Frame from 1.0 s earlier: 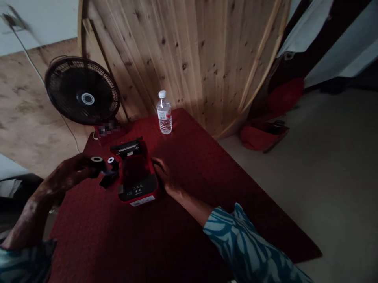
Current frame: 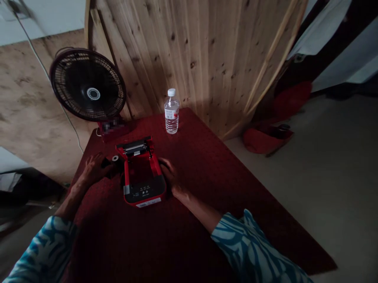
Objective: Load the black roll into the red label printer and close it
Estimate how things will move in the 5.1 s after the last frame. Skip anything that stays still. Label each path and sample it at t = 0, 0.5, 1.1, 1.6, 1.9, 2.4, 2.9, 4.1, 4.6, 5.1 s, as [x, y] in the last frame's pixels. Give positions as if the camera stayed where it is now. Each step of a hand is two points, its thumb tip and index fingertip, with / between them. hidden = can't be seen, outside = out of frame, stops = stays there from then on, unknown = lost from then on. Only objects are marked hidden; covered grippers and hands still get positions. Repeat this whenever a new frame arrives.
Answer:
black roll with white core: [117, 162] [98, 163] hidden hidden hidden hidden hidden hidden hidden hidden
right hand: [160, 165]/[156, 160] [160, 165]/[155, 159] [159, 165]/[154, 159] [160, 166]/[155, 159] [159, 166]/[155, 159] [153, 141]/[149, 138] [162, 160]/[154, 165] [163, 162]/[158, 160] stops

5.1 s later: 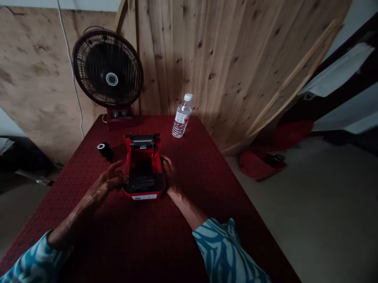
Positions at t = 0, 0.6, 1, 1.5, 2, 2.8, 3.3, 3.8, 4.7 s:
black roll with white core: [104, 149] [104, 149] [104, 149] [104, 149] [104, 149] [111, 156] [112, 155] [123, 158] [145, 165]
black roll with white core: hidden hidden [138, 159] [114, 138] [115, 144] stops
left hand: [127, 176]/[128, 161] [142, 167]/[148, 168] [134, 164]/[140, 156] [113, 138]/[112, 132] [111, 139]/[109, 134] [107, 158]/[109, 150] [106, 157]/[107, 151] unknown

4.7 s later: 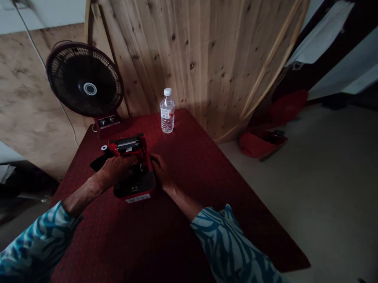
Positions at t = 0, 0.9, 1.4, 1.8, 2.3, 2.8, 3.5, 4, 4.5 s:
black roll with white core: [136, 167] [129, 171] hidden hidden hidden hidden hidden hidden hidden
left hand: [130, 170]/[137, 164] [132, 175]/[135, 175] [129, 196]/[137, 191] [130, 203]/[138, 191] [131, 204]/[136, 192] [128, 199]/[124, 177] [118, 181]/[117, 168] stops

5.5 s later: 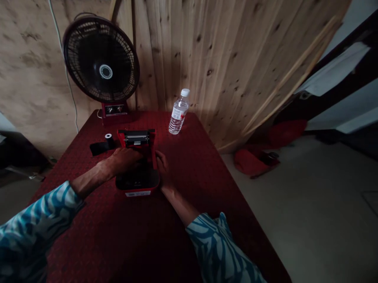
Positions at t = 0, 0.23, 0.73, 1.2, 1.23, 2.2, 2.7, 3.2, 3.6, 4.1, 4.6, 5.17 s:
black roll with white core: hidden hidden [137, 161] [71, 136] [71, 136] [103, 134] stops
black roll with white core: [109, 140] [109, 140] [109, 140] [109, 140] [109, 140] [109, 140] [111, 140] [100, 152] [104, 172] [116, 175] [129, 167] [137, 162]
left hand: [137, 163]/[143, 162] [137, 163]/[144, 159] [133, 166]/[140, 158] [73, 133]/[72, 128] [76, 134]/[73, 130] [105, 135]/[104, 132] [115, 140]/[115, 138] [93, 149]/[97, 145] [91, 168]/[96, 167] [110, 175]/[115, 165] [122, 169]/[129, 161] [130, 162]/[137, 157]

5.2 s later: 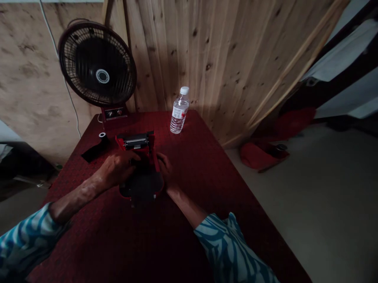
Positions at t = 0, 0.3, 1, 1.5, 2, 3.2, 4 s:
left hand: [132, 166]/[139, 161] [132, 165]/[140, 164] [137, 190]/[140, 174] [132, 184]/[137, 183] [129, 187]/[129, 174] [129, 202]/[142, 198] [126, 202]/[141, 198]
right hand: [158, 159]/[154, 153] [158, 159]/[154, 154] [159, 160]/[155, 153] [162, 153]/[159, 146] [158, 152]/[155, 147] [159, 139]/[151, 134] [162, 140]/[153, 143]

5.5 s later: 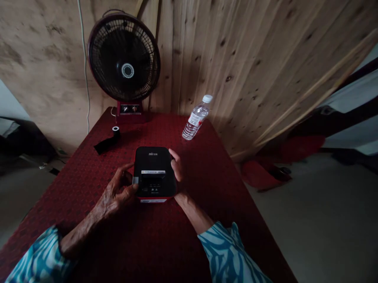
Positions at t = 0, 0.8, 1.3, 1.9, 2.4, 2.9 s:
red and black label printer: [154, 174] [152, 173] [151, 172] [151, 169] [149, 168] [148, 168]
left hand: [136, 182]/[133, 165] [134, 175]/[133, 158] [133, 175]/[133, 157] [134, 174]/[136, 160] [148, 167]/[152, 163] [152, 164]/[153, 166]

